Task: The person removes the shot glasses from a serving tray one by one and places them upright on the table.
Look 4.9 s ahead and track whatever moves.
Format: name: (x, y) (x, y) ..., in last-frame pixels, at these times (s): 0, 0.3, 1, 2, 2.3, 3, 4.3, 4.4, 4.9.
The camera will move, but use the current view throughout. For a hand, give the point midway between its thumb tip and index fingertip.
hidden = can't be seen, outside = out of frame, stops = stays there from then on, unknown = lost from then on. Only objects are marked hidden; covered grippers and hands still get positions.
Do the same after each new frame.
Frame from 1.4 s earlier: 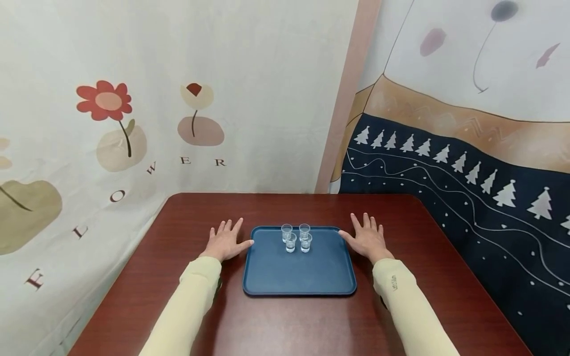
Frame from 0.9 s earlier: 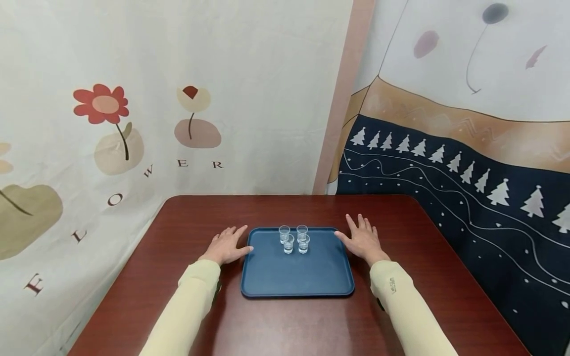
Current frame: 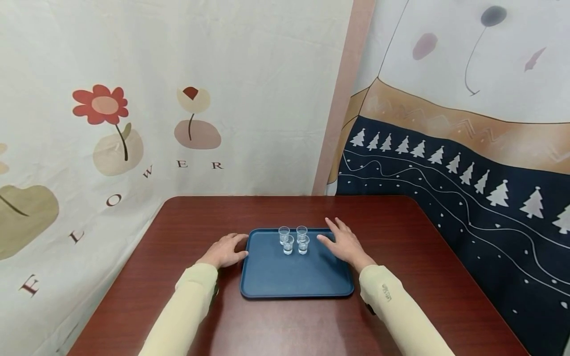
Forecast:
clear shot glass: (303, 245) (303, 245) (303, 245) (304, 246) (309, 246) (330, 230) (357, 227) stops
right hand: (315, 227) (310, 231) (299, 239) (297, 245) (300, 245) (323, 231) (352, 227) stops

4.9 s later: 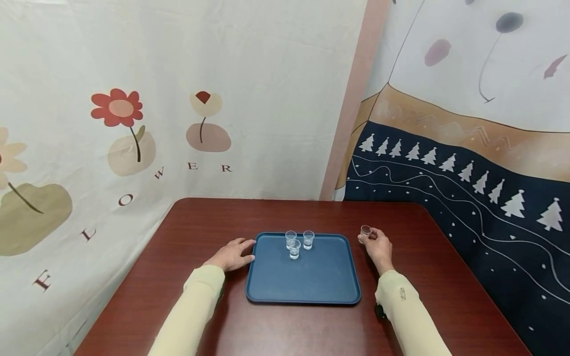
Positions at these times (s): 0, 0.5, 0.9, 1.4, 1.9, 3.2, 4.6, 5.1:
clear shot glass: (308, 239) (308, 239) (308, 239) (308, 239) (308, 239) (307, 240) (323, 236) (338, 236)
right hand: (358, 233) (363, 220) (359, 212) (338, 215) (318, 228) (299, 239) (315, 235) (331, 235)

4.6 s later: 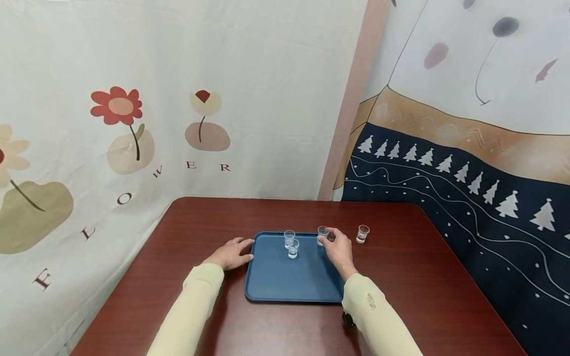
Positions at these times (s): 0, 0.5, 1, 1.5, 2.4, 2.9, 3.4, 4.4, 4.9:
clear shot glass: (322, 235) (337, 236) (353, 238) (366, 243) stops
right hand: (314, 235) (330, 235) (346, 237) (360, 242) (360, 243) (360, 243) (361, 244) (360, 227) (351, 229)

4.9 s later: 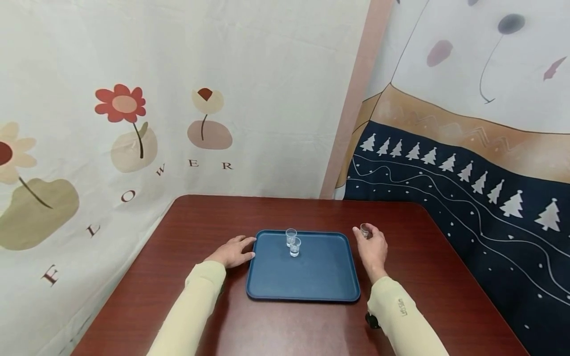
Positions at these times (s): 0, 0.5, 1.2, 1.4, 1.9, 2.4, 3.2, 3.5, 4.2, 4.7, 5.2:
clear shot glass: (295, 247) (295, 247) (295, 247) (295, 247) (295, 247) (295, 247) (310, 245) (325, 240) (355, 244) (369, 250) (370, 251)
right hand: (352, 228) (333, 227) (304, 242) (298, 244) (288, 246) (286, 247) (302, 243) (317, 239) (348, 243) (362, 249) (363, 250)

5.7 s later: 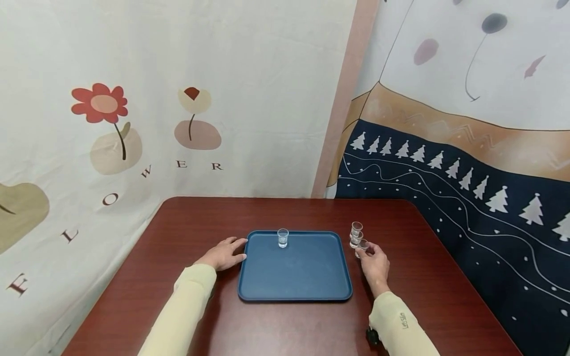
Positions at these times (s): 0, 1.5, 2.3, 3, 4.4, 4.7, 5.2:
clear shot glass: (282, 237) (282, 237) (282, 237) (282, 237) (283, 240) (286, 239) (298, 236)
right hand: (355, 248) (355, 219) (313, 222) (294, 232) (274, 240) (278, 240) (291, 235)

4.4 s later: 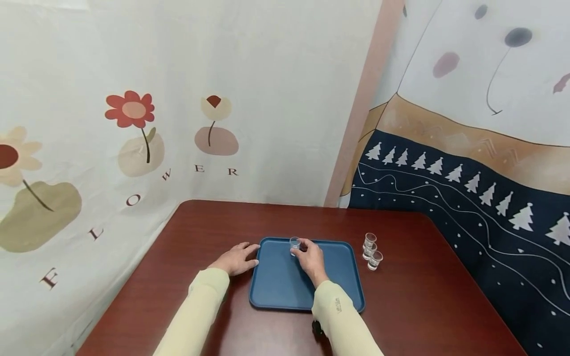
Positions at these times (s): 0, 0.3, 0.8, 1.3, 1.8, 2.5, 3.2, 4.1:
clear shot glass: (295, 246) (298, 246) (310, 243) (326, 242) (341, 243) (362, 252) (376, 264) (380, 270)
right hand: (286, 246) (290, 246) (303, 242) (318, 241) (333, 243) (354, 252) (369, 262) (373, 270)

